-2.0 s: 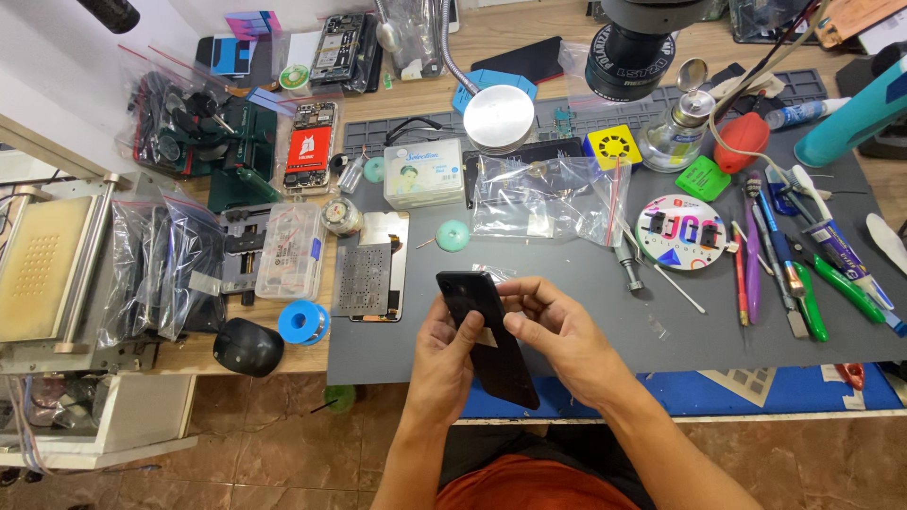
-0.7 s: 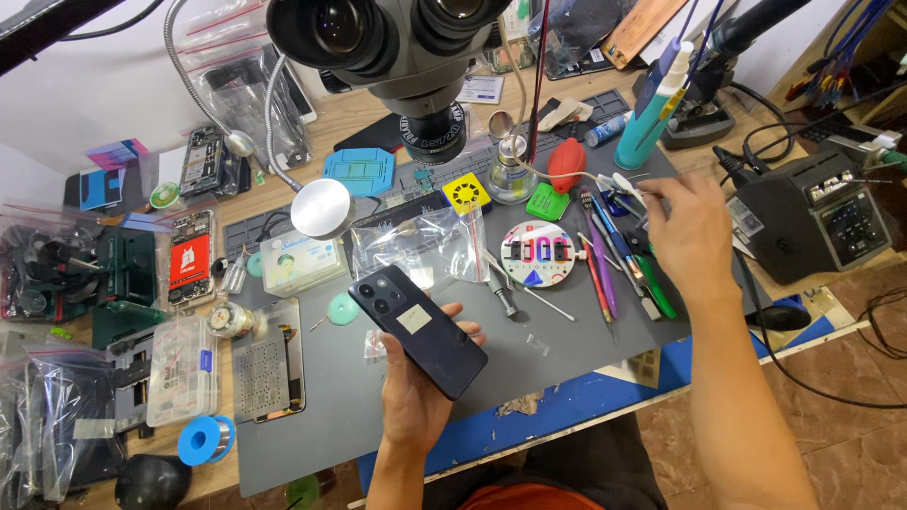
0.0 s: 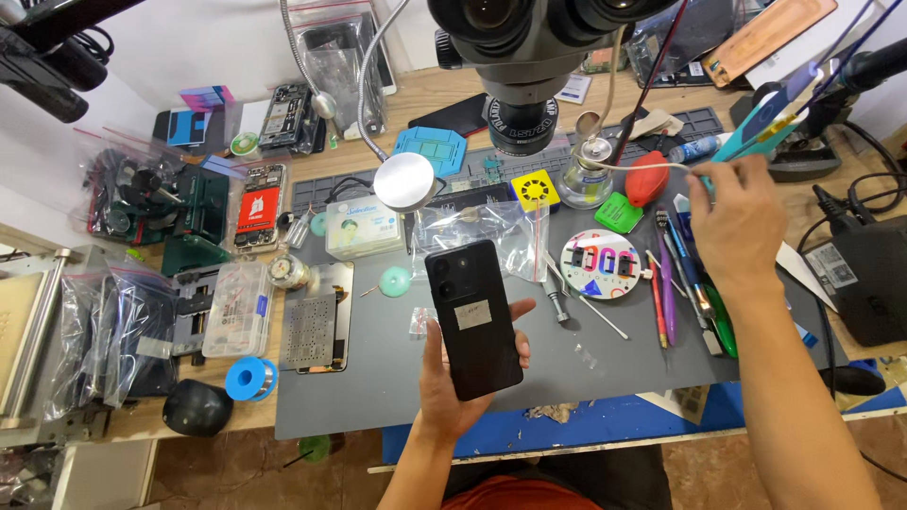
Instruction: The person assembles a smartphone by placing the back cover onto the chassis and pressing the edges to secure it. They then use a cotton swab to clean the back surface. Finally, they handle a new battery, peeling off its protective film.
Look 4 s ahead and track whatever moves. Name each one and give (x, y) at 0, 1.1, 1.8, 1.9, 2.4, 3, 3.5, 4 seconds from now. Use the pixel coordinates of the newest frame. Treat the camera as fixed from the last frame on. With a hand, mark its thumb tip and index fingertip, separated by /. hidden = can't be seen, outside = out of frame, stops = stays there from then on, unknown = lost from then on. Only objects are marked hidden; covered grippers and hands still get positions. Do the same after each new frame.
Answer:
black smartphone: (473, 319) (421, 354) (399, 339) (400, 337) (366, 335) (359, 338) (378, 333) (398, 330)
white charging cable: (609, 166) (549, 256) (560, 260) (559, 255) (586, 260) (573, 258) (582, 260) (555, 242)
left hand: (428, 320)/(510, 291) (426, 366)/(457, 309) (370, 327)/(416, 306) (369, 327)/(415, 303) (376, 333)/(374, 285) (396, 338)/(366, 287) (356, 326)/(397, 302) (345, 312)/(412, 313)
right hand: (694, 178)/(700, 173) (500, 354)/(482, 341) (447, 384)/(442, 367) (446, 384)/(441, 365) (458, 375)/(452, 359) (457, 381)/(451, 363) (465, 374)/(454, 356) (461, 367)/(452, 354)

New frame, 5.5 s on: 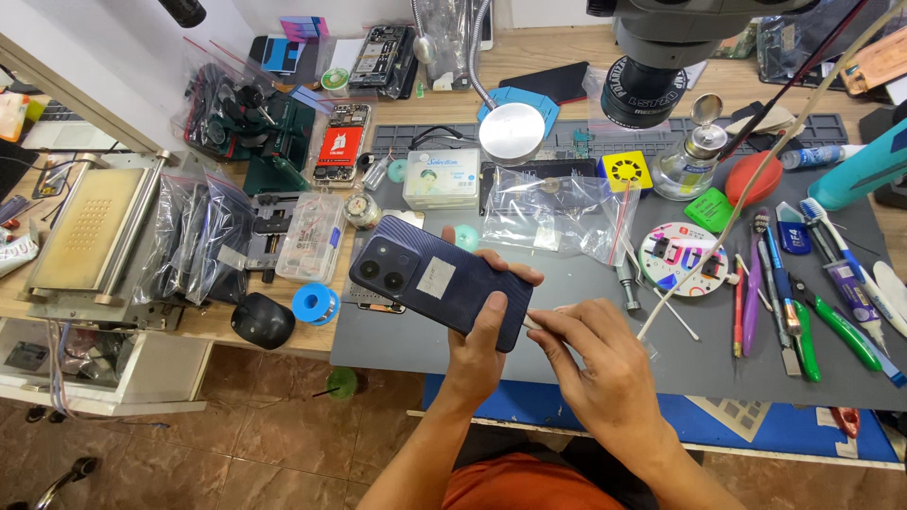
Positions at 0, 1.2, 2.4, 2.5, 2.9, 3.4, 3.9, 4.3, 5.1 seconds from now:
black smartphone: (441, 282) (499, 292) (522, 288) (523, 294) (523, 300) (516, 290) (518, 291) (525, 299) (534, 294)
white charging cable: (719, 238) (761, 215) (775, 231) (772, 232) (772, 233) (751, 230) (753, 235) (762, 227) (760, 245)
left hand: (499, 290)/(447, 227) (558, 306)/(506, 230) (569, 289)/(543, 236) (569, 296)/(550, 244) (569, 302)/(552, 250) (561, 292)/(546, 247) (567, 292)/(547, 246) (568, 302)/(554, 253) (584, 302)/(565, 244)
right hand: (534, 332)/(532, 312) (575, 326)/(579, 309) (607, 315)/(612, 304) (606, 320)/(610, 309) (603, 322)/(610, 313) (596, 311)/(604, 304) (598, 316)/(606, 307) (597, 324)/(603, 315) (603, 317)/(610, 306)

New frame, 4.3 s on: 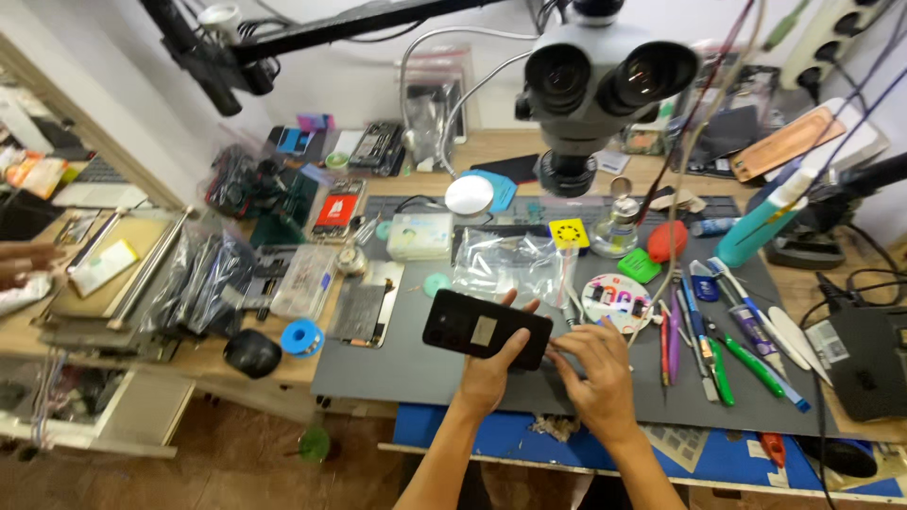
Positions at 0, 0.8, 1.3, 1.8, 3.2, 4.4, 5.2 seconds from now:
white charging cable: (670, 269) (669, 283) (679, 272) (667, 267) (661, 261) (640, 281) (615, 274)
left hand: (523, 332)/(514, 292) (535, 330)/(521, 283) (536, 331)/(522, 285) (534, 332)/(519, 287) (524, 330)/(518, 300) (522, 363)/(495, 304) (472, 341)/(472, 325)
right hand: (549, 353)/(553, 344) (554, 347)/(560, 336) (555, 349)/(560, 338) (553, 353)/(558, 344) (552, 343)/(553, 346) (531, 328)/(524, 316) (491, 351)/(481, 285)

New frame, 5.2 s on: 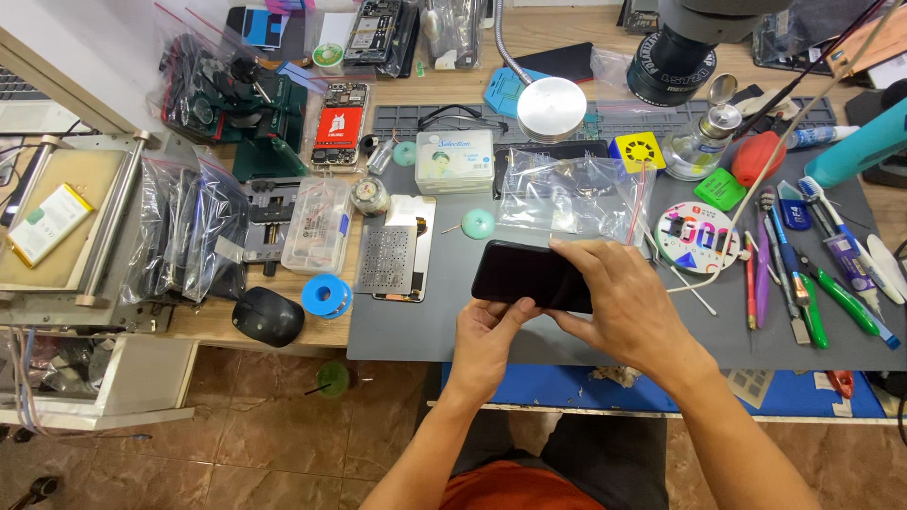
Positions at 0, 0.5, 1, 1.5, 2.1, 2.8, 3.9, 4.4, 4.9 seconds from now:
white charging cable: (734, 220) (753, 233) hidden hidden (741, 228) stops
white phone battery with yellow edges: (50, 224) (50, 224) (50, 224) (31, 202) (414, 251) (496, 268) (515, 274) (511, 287) (517, 293)
left hand: (533, 299)/(528, 278) (452, 284)/(439, 261) (84, 239)/(61, 215) (36, 199)/(23, 214) (406, 256)/(412, 243) (487, 257)/(493, 252) (504, 284)/(503, 272) (483, 262)/(489, 263) (469, 254)/(490, 247)
right hand: (555, 309)/(551, 237) (559, 327)/(554, 251) (557, 300)/(550, 231) (414, 298)/(402, 253) (427, 260)/(429, 249) (501, 255)/(497, 251) (527, 274)/(530, 283) (518, 282)/(522, 292) (529, 287)/(532, 300)

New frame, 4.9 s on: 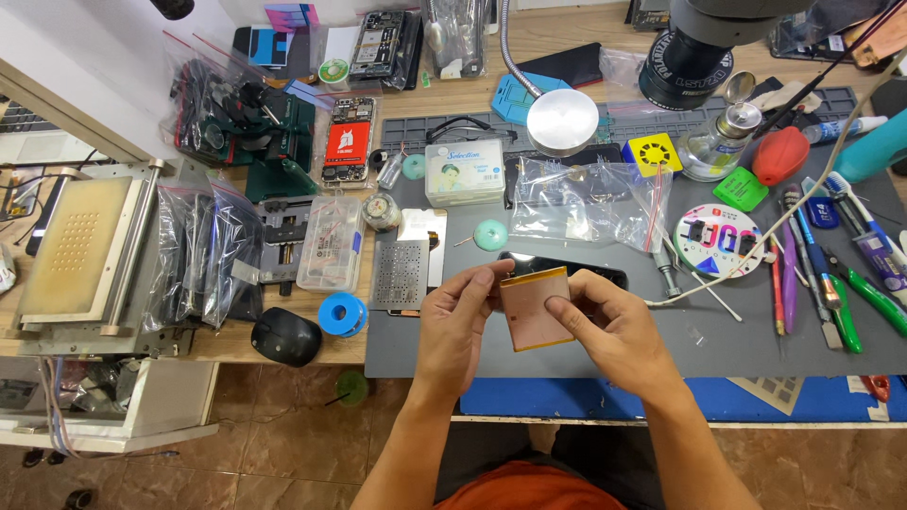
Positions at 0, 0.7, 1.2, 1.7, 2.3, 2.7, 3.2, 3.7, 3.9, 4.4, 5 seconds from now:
black smartphone: (565, 276) (565, 276) (565, 276) (565, 276) (565, 276) (565, 276) (565, 276) (561, 289) (566, 282) (642, 196) (652, 199)
white charging cable: (777, 229) (777, 229) (777, 229) (777, 229) (777, 229) (777, 229) (777, 229) (777, 229) (787, 228) (883, 213) (898, 199)
white phone battery with yellow edges: (539, 309) (540, 305) (496, 284) (488, 289) (488, 287) (511, 284) (513, 283) (481, 283) (484, 284) (531, 291) (578, 292)
left hand: (488, 272)/(509, 263) (504, 275)/(516, 260) (451, 276)/(526, 251) (421, 281)/(508, 247) (425, 270)/(511, 243) (506, 292)/(507, 264) (508, 291)/(507, 267) (472, 291)/(467, 264) (475, 293)/(470, 265) (511, 291)/(519, 271) (550, 283)/(535, 252)
right hand: (550, 302)/(554, 315) (548, 287)/(542, 293) (518, 334)/(507, 288) (503, 395)/(551, 320) (534, 312)/(536, 280) (540, 310)/(530, 302) (547, 306)/(536, 299) (563, 318)/(562, 261) (573, 313)/(574, 260) (637, 231)/(663, 182) (592, 288)/(586, 269)

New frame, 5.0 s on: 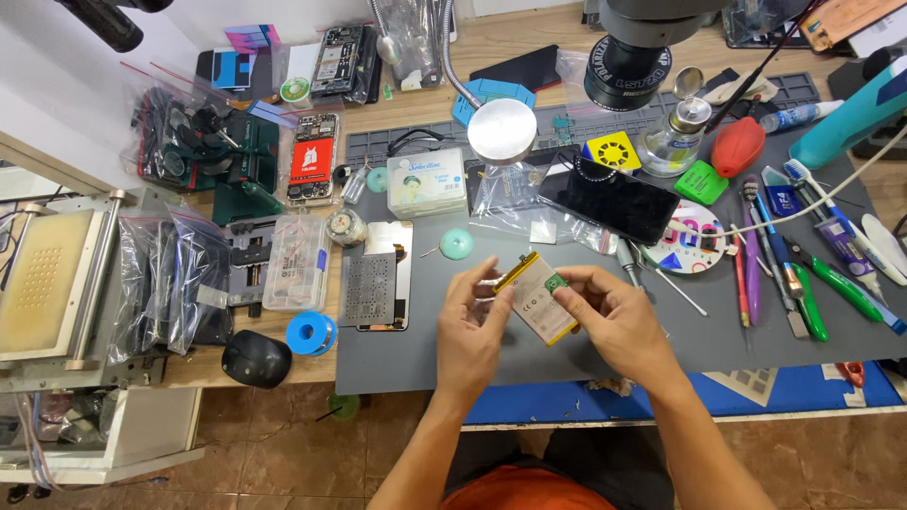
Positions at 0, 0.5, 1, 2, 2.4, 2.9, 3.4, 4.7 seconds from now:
left hand: (511, 290)/(497, 260) (530, 269)/(529, 264) (536, 274)/(536, 270) (544, 292)/(542, 279) (542, 292)/(545, 280) (545, 296)/(548, 283) (540, 297)/(543, 283) (538, 299)/(540, 279)
right hand: (556, 292)/(551, 273) (564, 294)/(560, 277) (568, 299)/(563, 282) (573, 305)/(574, 288) (647, 268)/(619, 325) (608, 286)/(610, 336) (614, 272)/(617, 328) (562, 282)/(562, 278)

